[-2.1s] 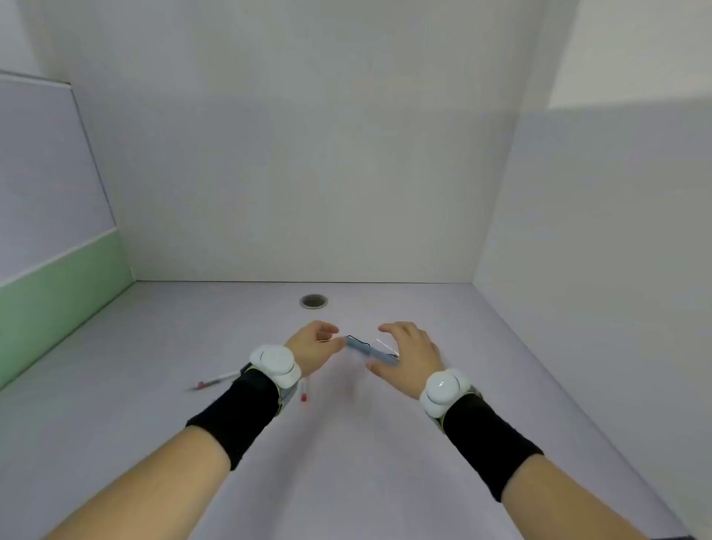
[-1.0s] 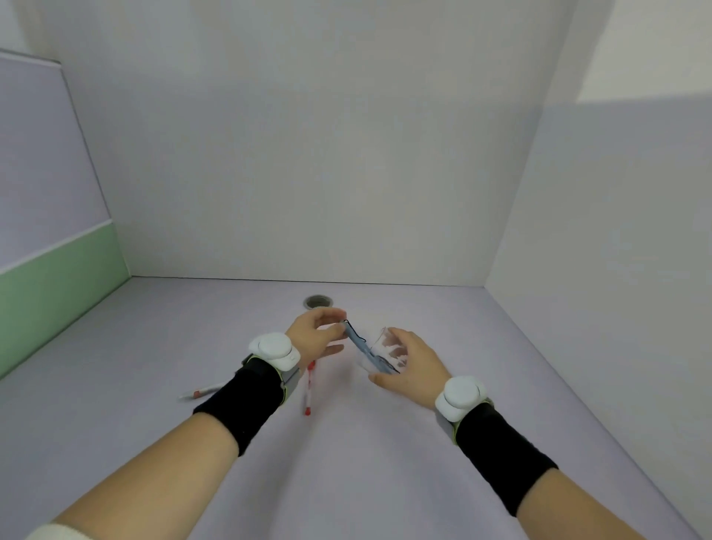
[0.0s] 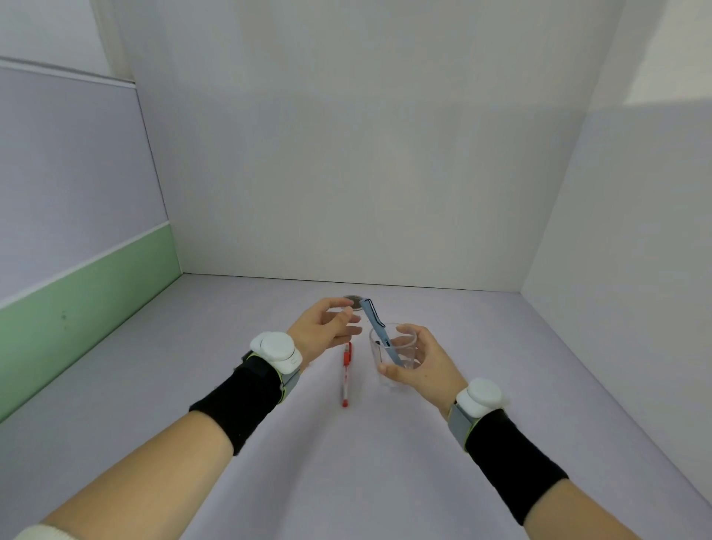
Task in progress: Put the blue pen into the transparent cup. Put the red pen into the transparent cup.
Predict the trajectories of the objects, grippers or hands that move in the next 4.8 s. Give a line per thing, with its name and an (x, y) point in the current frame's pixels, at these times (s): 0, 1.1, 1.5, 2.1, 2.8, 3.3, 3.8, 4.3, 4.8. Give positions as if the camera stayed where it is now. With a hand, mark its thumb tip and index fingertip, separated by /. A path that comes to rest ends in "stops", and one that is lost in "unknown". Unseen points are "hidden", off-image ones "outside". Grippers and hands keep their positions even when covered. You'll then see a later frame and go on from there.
transparent cup: (395, 354) (395, 355) (395, 355) (396, 355) (395, 354) (395, 356) (395, 356) (396, 356) (376, 340)
blue pen: (383, 333) (383, 336) (382, 336) (384, 337) (383, 335) (383, 336) (385, 342) (381, 337) (363, 321)
red pen: (346, 374) (346, 373) (342, 374) (341, 375) (340, 361) (372, 298) (390, 329) (398, 354) (378, 336)
left hand: (349, 309)/(353, 304) (353, 350)/(340, 357) (350, 358)/(340, 367) (349, 358)/(340, 373) (349, 343)/(343, 355) (363, 285)/(360, 290) (384, 317)/(381, 310) (358, 325)/(365, 314) (305, 337)/(309, 326)
right hand: (377, 368)/(395, 331) (383, 373)/(395, 337) (385, 373)/(396, 338) (387, 374)/(397, 339) (384, 372)/(396, 338) (382, 372)/(394, 338) (380, 373)/(393, 338) (382, 372)/(395, 338) (363, 357)/(378, 322)

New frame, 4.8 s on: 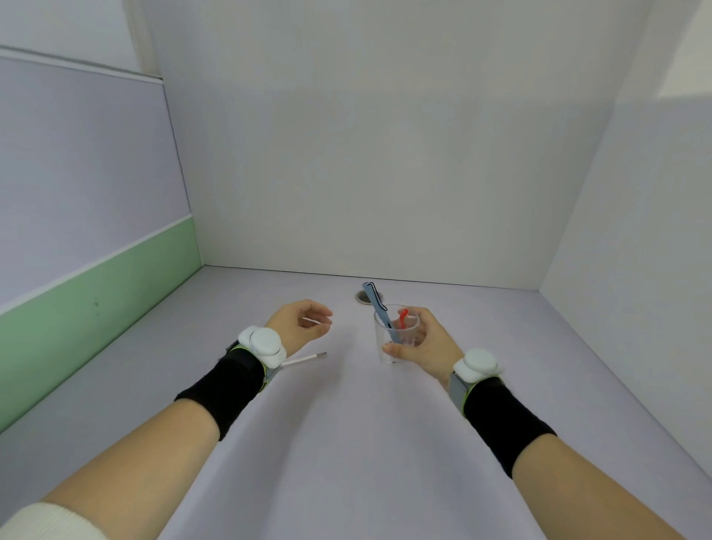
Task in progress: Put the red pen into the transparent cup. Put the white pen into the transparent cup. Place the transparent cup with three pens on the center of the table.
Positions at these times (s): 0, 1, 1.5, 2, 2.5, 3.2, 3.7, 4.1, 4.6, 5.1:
transparent cup: (396, 333) (377, 344) (385, 346) (386, 348) (382, 353) (381, 355) (386, 347) (386, 343) (367, 338) (345, 304)
blue pen: (383, 314) (362, 322) (369, 329) (373, 330) (368, 341) (367, 343) (372, 330) (367, 323) (352, 316) (332, 288)
red pen: (399, 328) (379, 335) (386, 344) (387, 345) (383, 351) (380, 353) (388, 340) (386, 338) (371, 331) (345, 299)
white pen: (294, 361) (291, 349) (328, 288) (378, 301) (379, 304) (379, 323) (377, 322) (374, 319) (355, 306) (332, 269)
left hand: (326, 329)/(330, 318) (305, 350)/(311, 345) (326, 278)/(331, 273) (368, 291)/(367, 287) (370, 295)/(367, 289) (377, 312)/(372, 307) (361, 296)/(358, 298) (367, 338)/(363, 322) (357, 337)/(355, 320) (336, 301)/(338, 290)
right hand: (383, 349)/(398, 316) (361, 354)/(379, 322) (372, 363)/(386, 329) (371, 362)/(387, 328) (370, 372)/(382, 334) (367, 374)/(379, 335) (370, 363)/(386, 326) (368, 359)/(385, 323) (356, 351)/(368, 314) (341, 313)/(350, 284)

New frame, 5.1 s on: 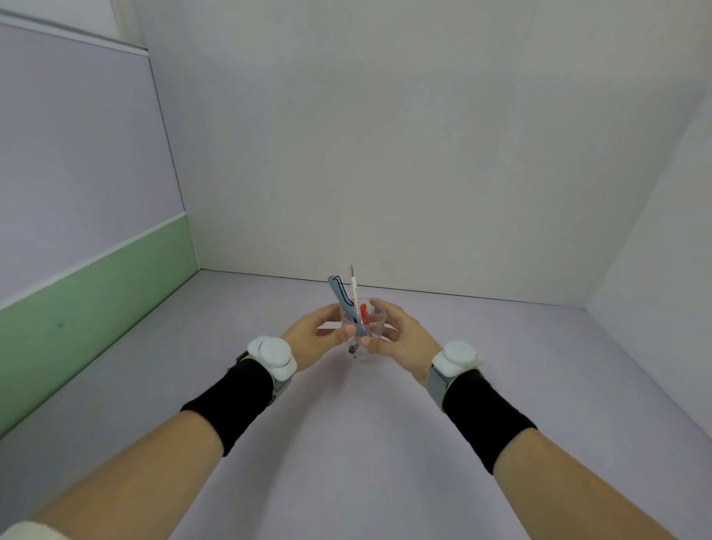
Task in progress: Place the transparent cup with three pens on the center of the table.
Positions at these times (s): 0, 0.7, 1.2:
transparent cup: (364, 330) (336, 298) (336, 297)
blue pen: (348, 308) (325, 279) (326, 281)
red pen: (364, 323) (335, 291) (334, 291)
white pen: (356, 304) (333, 277) (333, 277)
left hand: (353, 327)/(356, 310) (326, 296)/(328, 284) (328, 297)/(329, 285)
right hand: (359, 341)/(370, 303) (332, 307)/(345, 283) (333, 308)/(349, 282)

